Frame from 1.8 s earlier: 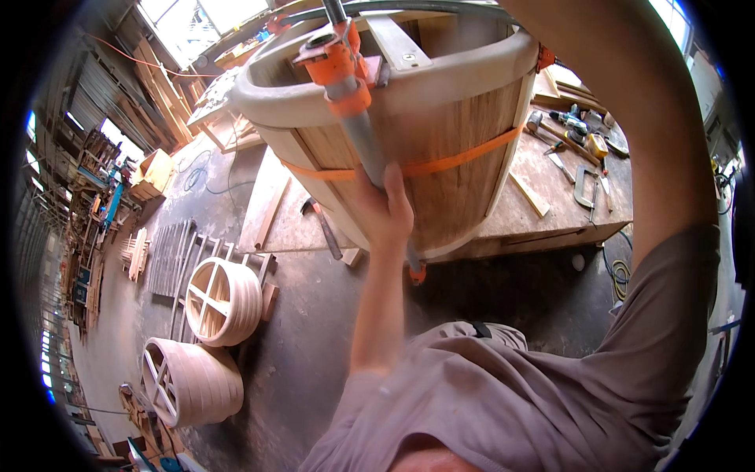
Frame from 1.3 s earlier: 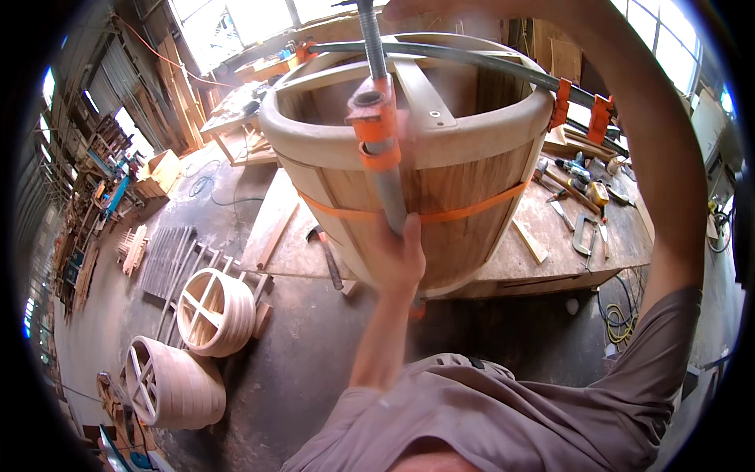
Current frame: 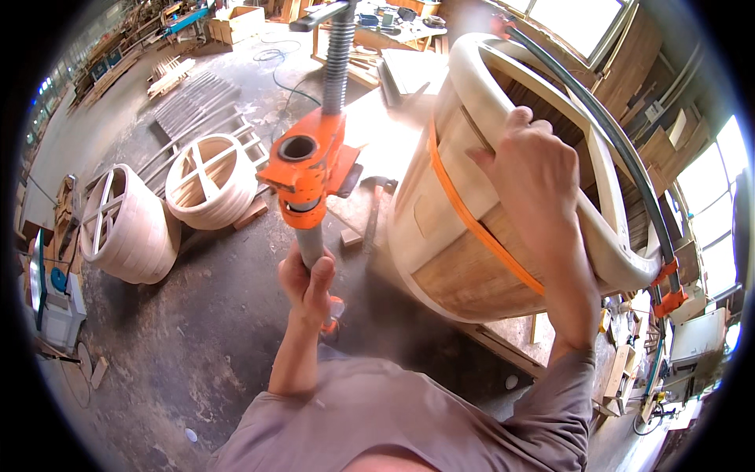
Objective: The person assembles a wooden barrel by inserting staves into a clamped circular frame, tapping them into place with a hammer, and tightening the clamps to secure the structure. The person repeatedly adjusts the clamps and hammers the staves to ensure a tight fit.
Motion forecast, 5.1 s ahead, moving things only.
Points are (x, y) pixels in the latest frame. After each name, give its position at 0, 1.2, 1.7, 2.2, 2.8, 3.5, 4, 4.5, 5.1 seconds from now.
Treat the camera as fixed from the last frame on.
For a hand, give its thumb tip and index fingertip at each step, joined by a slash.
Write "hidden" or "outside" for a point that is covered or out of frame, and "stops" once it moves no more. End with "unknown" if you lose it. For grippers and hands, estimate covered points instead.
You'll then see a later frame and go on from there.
orange pipe clamp with grey pipe: (309, 230) (464, 227) (516, 250) (562, 285) (569, 270) (567, 262) (581, 274) (583, 281) (573, 270)
wooden stave barrel with orange strap: (495, 201) (552, 268) (572, 300) (581, 291) stops
left hand: (323, 263)/(323, 261) (471, 264)/(468, 260) (518, 291)/(499, 285) (519, 279)/(503, 266) (537, 269)/(522, 261) (514, 284)/(508, 261) (540, 290)/(531, 254) (592, 252)/(602, 218) (590, 259)/(604, 236)
right hand: (484, 156)/(527, 132) (582, 226)/(607, 201) (588, 291)/(620, 270) unknown

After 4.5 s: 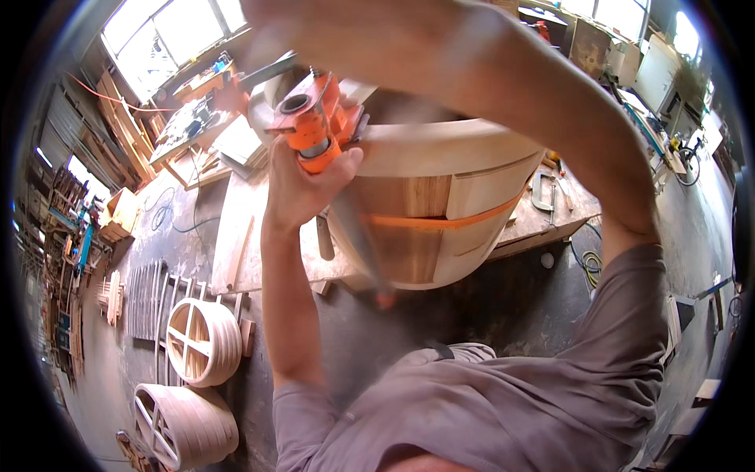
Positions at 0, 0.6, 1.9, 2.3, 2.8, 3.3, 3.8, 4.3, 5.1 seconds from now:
orange pipe clamp with grey pipe: (334, 189) (340, 190) (398, 194) (405, 198) (391, 195) (415, 212) (434, 208) (423, 209) (382, 191)
wooden stave barrel with orange strap: (419, 177) (419, 177) (395, 172) (398, 183) (389, 167) (380, 165) (412, 167) (410, 171) (406, 171)
left hand: (354, 149)/(341, 118) (352, 158)/(344, 130) (337, 152)/(329, 95) (336, 152)/(318, 104) (330, 156)/(312, 114) (345, 160)/(325, 115) (331, 164)/(318, 112) (345, 156)/(326, 106) (325, 167)/(308, 120)
right hand: (319, 15)/(316, 3) (276, 14)/(276, 13) outside outside outside outside outside outside outside/(306, 14)

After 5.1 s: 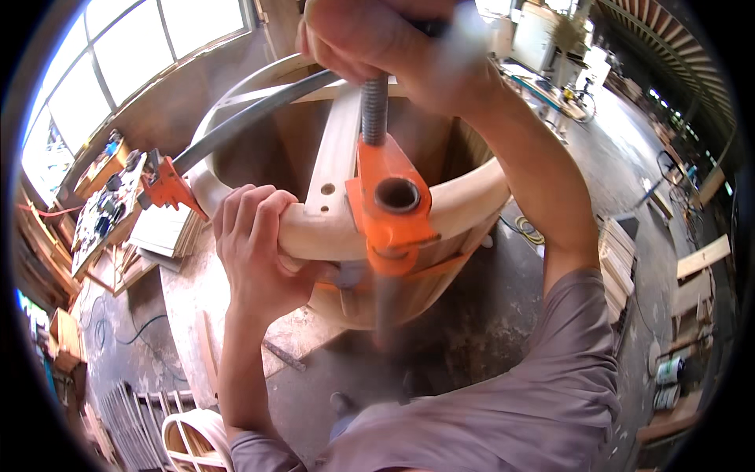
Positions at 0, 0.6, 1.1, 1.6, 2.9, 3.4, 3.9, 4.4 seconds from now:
orange pipe clamp with grey pipe: (389, 254) (375, 291) stops
wooden stave barrel with orange strap: (360, 218) (353, 203) (369, 209) stops
claw hammer with orange and black handle: (281, 354) (281, 354) (281, 354) (265, 350) (658, 130) (571, 91) (593, 109) (618, 145)
flat wooden tapping stick: (208, 348) (208, 348) (208, 348) (197, 361) (492, 136) (471, 140) (468, 136) (474, 127)
left hand: (319, 252)/(294, 204) (368, 225)/(331, 178) (246, 338)/(223, 328) (206, 383)/(201, 385) (469, 202)/(445, 163) (454, 208)/(435, 153) (450, 215)/(423, 156) (468, 194)/(439, 131)

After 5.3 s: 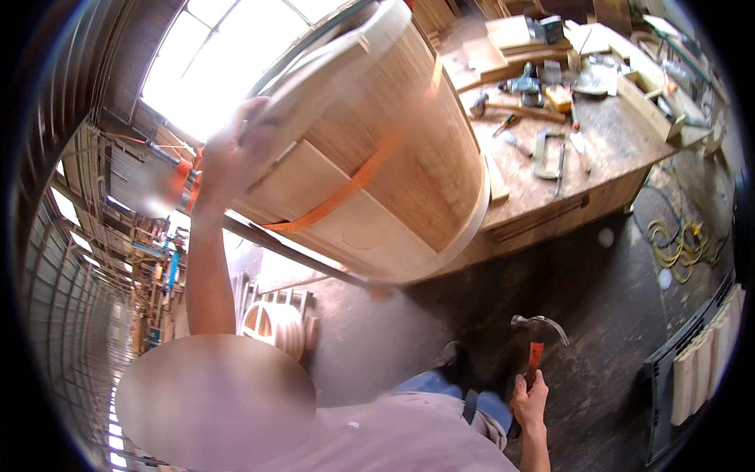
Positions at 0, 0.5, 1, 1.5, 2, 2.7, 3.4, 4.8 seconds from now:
claw hammer with orange and black handle: (534, 360) (583, 305) (444, 136) outside outside (203, 13) (555, 109) (499, 208)
flat wooden tapping stick: (295, 94) (170, 72) (312, 189) (245, 128) (303, 105) (311, 97) (401, 129) (492, 229)
metal putty knife with wooden handle: (236, 219) (236, 219) (236, 219) (236, 219) (236, 219) (236, 219) hidden (266, 199)
left hand: (268, 121)/(263, 101) (204, 91)/(187, 78) (288, 191)/(302, 172) (293, 153)/(273, 134) (349, 78)/(310, 79) (365, 68)/(310, 74) (492, 204)/(481, 183) (292, 221)/(282, 217)
right hand: (519, 377)/(522, 383) (572, 311)/(581, 316) (446, 192)/(481, 168) (382, 27)/(372, 8) (251, 7)/outside (176, 66)/(191, 60) (561, 182)/(553, 126) (512, 212)/(518, 214)

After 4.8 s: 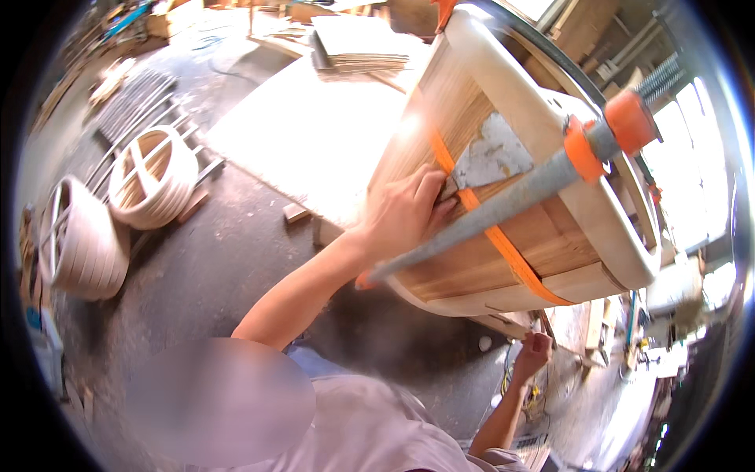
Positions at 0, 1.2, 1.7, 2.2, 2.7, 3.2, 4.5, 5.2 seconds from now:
claw hammer with orange and black handle: (537, 330) (546, 316) stops
metal putty knife with wooden handle: (478, 163) (419, 371) (384, 305) (525, 236) (539, 232) (537, 248) (464, 346) (535, 332)
left hand: (445, 198)/(440, 181) (356, 291)/(376, 265) (511, 108)/(563, 81) (517, 103)/(540, 72) (525, 129)/(561, 105) (540, 239)/(613, 150) (545, 172)/(617, 184) (526, 185)/(595, 172)
right hand: (533, 334)/(534, 337) (388, 332)/(385, 324) (350, 306)/(363, 292) (492, 259)/(536, 258) (500, 256)/(552, 246) (509, 267)/(552, 258) (452, 353)/(474, 352) (533, 337)/(542, 337)

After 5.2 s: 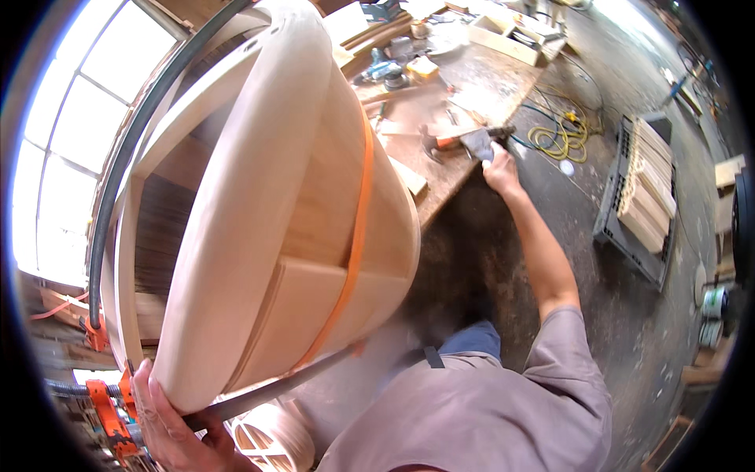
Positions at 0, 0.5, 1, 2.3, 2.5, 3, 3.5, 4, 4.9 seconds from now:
claw hammer with orange and black handle: (454, 142) (451, 145) (452, 161) (454, 460) (501, 423) outside outside outside outside
flat wooden tapping stick: hidden (424, 92) (424, 92) (399, 319) (378, 342) (364, 286) (354, 262) (358, 293) (369, 252)
metal putty knife with wooden handle: (481, 146) (460, 103) (460, 103) hidden hidden hidden hidden hidden hidden
left hand: (193, 412)/(152, 378) (197, 403)/(145, 406) (398, 353)/(397, 342) (411, 399)/(418, 383) (349, 442)/(384, 426) (259, 435)/(303, 450) (241, 428)/(276, 444) (253, 448)/(297, 467) (253, 438)/(304, 459)
right hand: (482, 160)/(488, 143) (458, 142)/(455, 135) (439, 168)/(442, 162) (461, 413)/(477, 392) (491, 390)/(494, 384) (476, 444)/(481, 426) (400, 460)/(401, 447) (415, 470)/(413, 463) (415, 451)/(411, 440)

